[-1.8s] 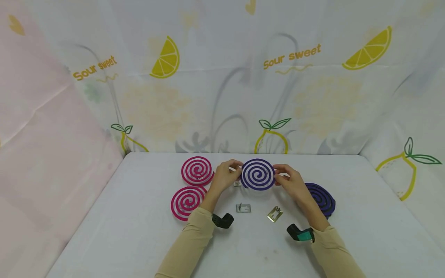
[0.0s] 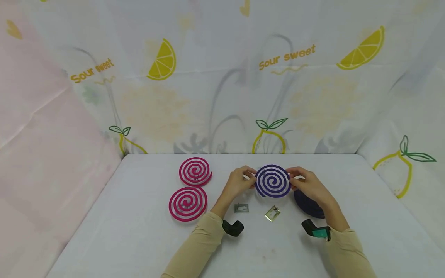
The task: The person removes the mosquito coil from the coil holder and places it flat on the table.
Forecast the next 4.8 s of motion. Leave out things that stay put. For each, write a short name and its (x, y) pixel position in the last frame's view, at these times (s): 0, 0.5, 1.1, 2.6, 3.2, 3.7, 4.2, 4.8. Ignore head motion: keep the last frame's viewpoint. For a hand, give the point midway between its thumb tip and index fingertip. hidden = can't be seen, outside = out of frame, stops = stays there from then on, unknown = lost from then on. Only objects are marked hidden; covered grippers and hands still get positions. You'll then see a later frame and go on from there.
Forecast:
purple spiral mosquito coil: (273, 181) (284, 183) (291, 185) (309, 195) (312, 196) stops
left hand: (253, 177) (265, 177) (272, 179) (291, 192) (292, 194) stops
right hand: (286, 176) (297, 178) (306, 179) (321, 191) (323, 192) (325, 194) (324, 195) (324, 191)

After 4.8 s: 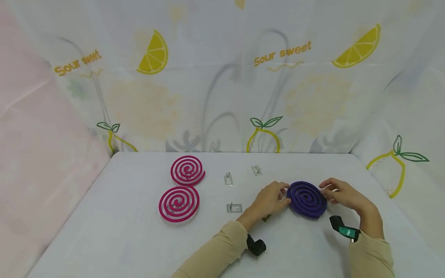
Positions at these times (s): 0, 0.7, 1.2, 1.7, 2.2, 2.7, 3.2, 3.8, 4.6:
left hand: (287, 194) (282, 185) (271, 179) (258, 177) (244, 175) (229, 173) (210, 172) (181, 176) (156, 185)
right hand: (318, 191) (301, 182) (287, 180) (276, 181) (263, 180) (253, 181) (242, 184) (230, 188) (198, 200)

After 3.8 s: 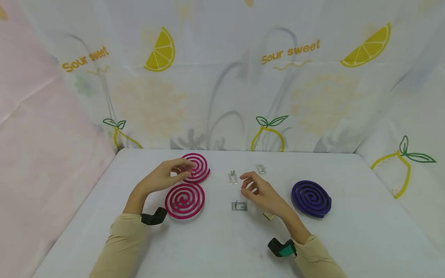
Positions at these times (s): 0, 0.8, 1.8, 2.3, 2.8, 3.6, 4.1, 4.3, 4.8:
pink spiral mosquito coil: (184, 200) (184, 200) (184, 200) (184, 200) (184, 198) (185, 197) (186, 197) (187, 196) (191, 192)
left hand: (188, 173) (163, 183) (167, 192) (168, 194) (168, 192) (170, 192) (170, 190) (171, 190) (176, 187)
right hand: (236, 186) (205, 197) (194, 199) (195, 199) (194, 197) (195, 195) (196, 194) (197, 193) (201, 189)

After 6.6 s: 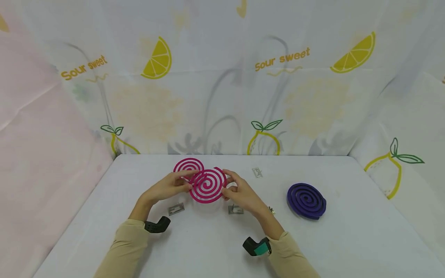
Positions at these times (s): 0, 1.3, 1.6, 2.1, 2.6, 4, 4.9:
pink spiral mosquito coil: (208, 185) (223, 183) (225, 182) (231, 180) (235, 180) (254, 181) (267, 183)
left hand: (192, 181) (206, 177) (209, 177) (213, 176) (219, 175) (236, 177) (248, 179)
right hand: (218, 181) (233, 180) (237, 180) (242, 178) (247, 177) (266, 177) (278, 178)

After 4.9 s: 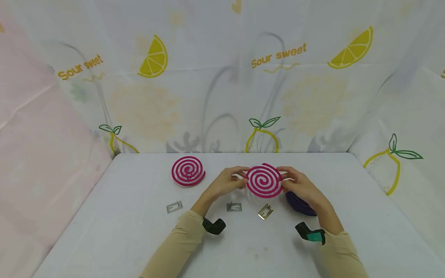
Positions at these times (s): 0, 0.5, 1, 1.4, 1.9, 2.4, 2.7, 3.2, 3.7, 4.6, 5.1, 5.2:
pink spiral mosquito coil: (264, 181) (272, 182) (282, 183) (289, 185) (295, 187) (300, 190) (301, 191) (304, 192) stops
left hand: (246, 177) (254, 178) (263, 180) (269, 183) (275, 186) (280, 188) (282, 188) stops
right hand: (275, 176) (284, 177) (294, 177) (300, 179) (306, 180) (311, 182) (313, 184) (316, 186) stops

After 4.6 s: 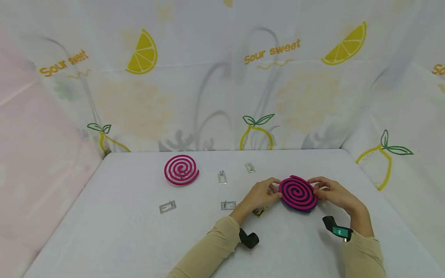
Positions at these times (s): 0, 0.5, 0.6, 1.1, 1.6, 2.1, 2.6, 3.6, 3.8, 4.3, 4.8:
left hand: (279, 189) (279, 189) (278, 189) (277, 187) (273, 181) (265, 176) (259, 173) (240, 168) (235, 167) (223, 166) (219, 165)
right hand: (308, 187) (309, 186) (308, 185) (311, 178) (304, 174) (290, 172) (279, 172) (263, 173) (258, 173) (247, 174) (242, 175)

